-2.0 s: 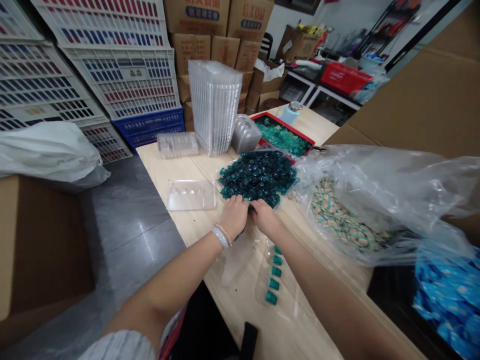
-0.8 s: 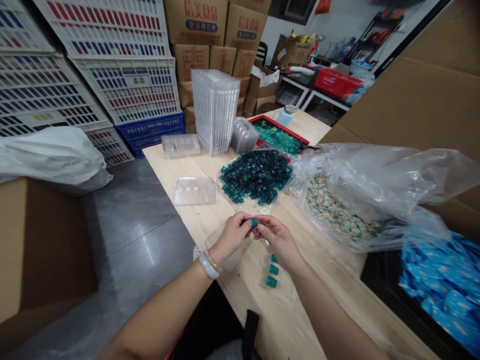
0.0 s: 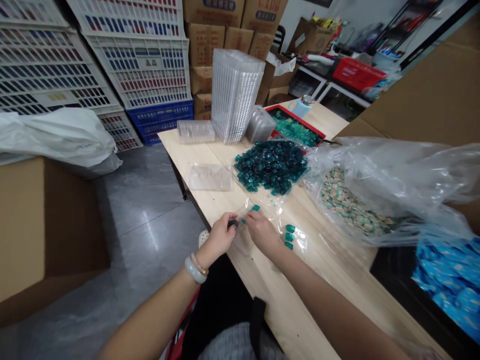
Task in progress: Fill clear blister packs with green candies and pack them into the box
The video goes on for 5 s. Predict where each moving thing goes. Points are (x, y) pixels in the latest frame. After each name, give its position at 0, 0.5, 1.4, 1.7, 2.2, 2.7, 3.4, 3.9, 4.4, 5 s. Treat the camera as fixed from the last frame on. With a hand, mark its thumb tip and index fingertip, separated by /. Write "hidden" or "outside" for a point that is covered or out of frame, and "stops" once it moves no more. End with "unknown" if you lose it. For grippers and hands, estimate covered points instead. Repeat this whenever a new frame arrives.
green square candy: (243, 220) (253, 215) stops
green square candy: (233, 223) (243, 224) (248, 220) stops
green square candy: hidden hidden (242, 209) (244, 216) (240, 228) stops
green square candy: hidden hidden hidden hidden hidden hidden (256, 188) (260, 191) (266, 188) (251, 204)
left hand: (233, 227)/(239, 217) (242, 224)/(250, 218) (245, 209)/(247, 211) (250, 215)/(248, 207) (233, 241)/(237, 233) (241, 222)/(247, 211) (257, 190)/(254, 193) (264, 187)/(265, 189) (266, 182)/(265, 187) (255, 201)/(253, 207)
right hand: (248, 223)/(241, 222) (277, 223)/(273, 226) (297, 162)/(292, 161) (251, 216)/(244, 211) (244, 229)/(243, 230) (256, 208)/(253, 199) (263, 187)/(259, 182) (268, 189)/(260, 188) (268, 189)/(261, 184) (263, 199)/(256, 192)

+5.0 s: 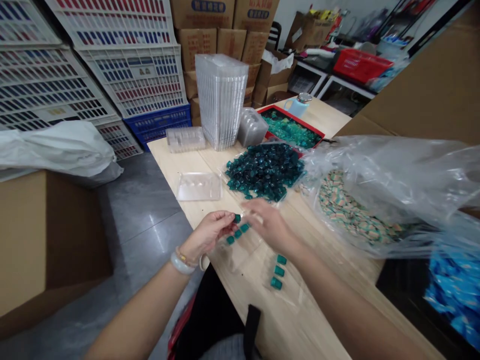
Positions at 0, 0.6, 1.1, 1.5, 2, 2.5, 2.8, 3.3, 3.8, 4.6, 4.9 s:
green square candy: (237, 218) (221, 249) (224, 243) stops
green square candy: hidden hidden hidden hidden hidden (279, 218) (323, 268) (319, 279) (305, 283) (314, 278) (314, 278)
green square candy: hidden hidden hidden hidden hidden hidden hidden (347, 307) (341, 306) (332, 306) (347, 316)
left hand: (238, 217)/(238, 223) (217, 262)/(222, 239) (292, 330)/(298, 309) (281, 262)/(279, 261) (261, 201)/(261, 197) (285, 221)/(282, 221) (336, 276)/(340, 277) (370, 315)/(353, 306) (347, 319)/(335, 308) (347, 307)/(337, 310) (370, 339)/(358, 333)
right hand: (249, 213)/(242, 204) (222, 256)/(216, 244) (334, 352)/(342, 332) (326, 292)/(337, 277) (272, 203)/(270, 202) (297, 223)/(295, 215) (349, 284)/(352, 276) (374, 327)/(367, 316) (339, 325)/(333, 310) (345, 314)/(336, 300) (371, 341)/(362, 318)

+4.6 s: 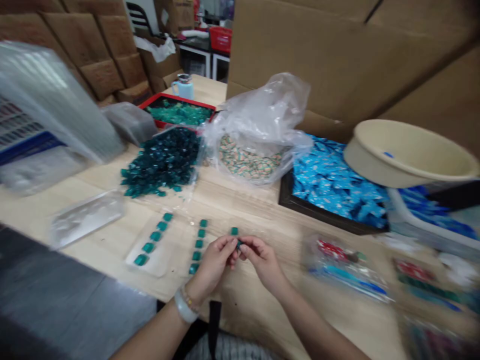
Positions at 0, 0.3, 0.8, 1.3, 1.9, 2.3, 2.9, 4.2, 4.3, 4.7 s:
green square candy: (239, 244) (249, 244) (248, 245) (242, 233) stops
green square candy: hidden hidden hidden hidden (197, 203) (241, 224) (253, 235) stops
left hand: (237, 240)/(238, 246) (254, 251)/(251, 252) (243, 246)/(239, 248) (202, 207)/(203, 200) (196, 205)/(196, 201) (243, 227)/(242, 224) (242, 234)/(245, 235) (173, 182)/(174, 180) (172, 181)/(174, 182) (161, 190)/(168, 190)
right hand: (239, 245)/(235, 239) (254, 252)/(249, 240) (253, 247)/(246, 240) (246, 231)/(240, 218) (197, 200)/(196, 199) (242, 227)/(240, 223) (252, 236)/(247, 237) (226, 201)/(221, 191) (202, 189)/(196, 182) (177, 191)/(172, 191)

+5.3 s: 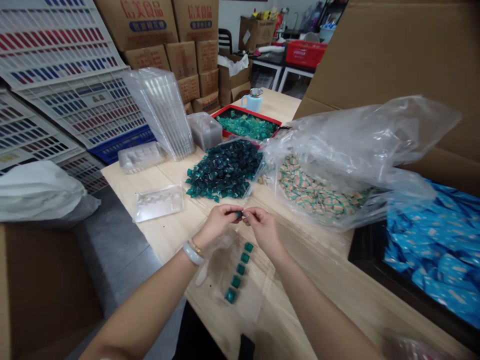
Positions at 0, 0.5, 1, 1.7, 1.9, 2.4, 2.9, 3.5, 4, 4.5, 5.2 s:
green square candy: (239, 215) (288, 232) (294, 228) stops
green square candy: hidden hidden hidden hidden hidden hidden (234, 168) (236, 176) (233, 184) (238, 185) (245, 189)
left hand: (243, 215)/(244, 210) (255, 214)/(256, 217) (240, 201)/(242, 197) (246, 197)/(245, 193) (243, 194)/(243, 193) (233, 197)/(234, 190) (232, 174)/(233, 169) (235, 179)/(235, 173) unknown
right hand: (246, 213)/(242, 213) (293, 234)/(289, 228) (296, 231)/(288, 226) (250, 207)/(252, 196) (251, 207)/(251, 201) (243, 201)/(237, 197) (239, 173)/(237, 173) (237, 181)/(237, 175) (236, 188)/(238, 191) (240, 186)/(246, 191) (247, 185)/(250, 186)

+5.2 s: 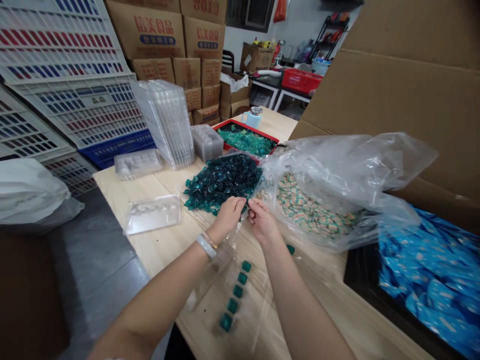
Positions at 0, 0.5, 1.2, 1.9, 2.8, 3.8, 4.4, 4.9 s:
green square candy: (247, 205) (275, 220) (322, 285) (307, 286) (311, 287) (299, 254) stops
green square candy: hidden hidden hidden hidden hidden hidden (230, 211) (255, 234)
green square candy: hidden (263, 259) (295, 325) hidden (285, 302) hidden hidden hidden
left hand: (246, 200)/(249, 209) (279, 219)/(271, 233) (330, 293)/(323, 302) (311, 277)/(307, 282) (311, 279)/(308, 287) (237, 184)/(236, 193) (224, 200)/(225, 188) (209, 180)/(217, 184)
right hand: (249, 201)/(252, 202) (278, 215)/(268, 218) (338, 295)/(335, 285) (314, 297)/(313, 282) (317, 296)/(312, 283) (249, 228)/(247, 220) (237, 210)/(236, 205) (256, 236)/(258, 233)

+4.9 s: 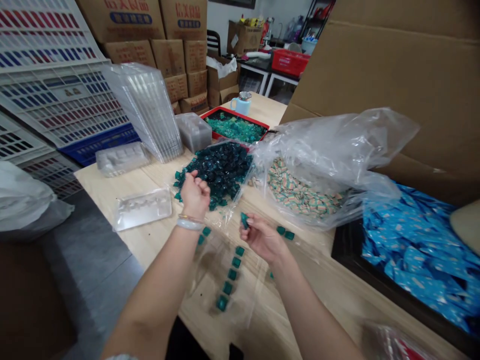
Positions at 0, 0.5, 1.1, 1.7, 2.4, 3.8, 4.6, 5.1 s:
green square candy: (245, 220) (280, 236) (268, 155) hidden hidden hidden hidden hidden
green square candy: hidden hidden (229, 204) (230, 203) (240, 214) (284, 242) (274, 256) (249, 224)
left hand: (196, 170)/(204, 174) (276, 231)/(284, 228) (235, 198)/(238, 191) (232, 202)/(232, 188) (238, 212)/(244, 196) (280, 243)/(280, 244) (271, 254)/(275, 259) (244, 228)/(248, 237)
right hand: (245, 222)/(247, 219) (284, 232)/(282, 232) (268, 156)/(265, 150) (234, 205)/(231, 203) (244, 217)/(239, 214) (289, 247)/(285, 246) (277, 252)/(270, 252) (254, 227)/(250, 230)

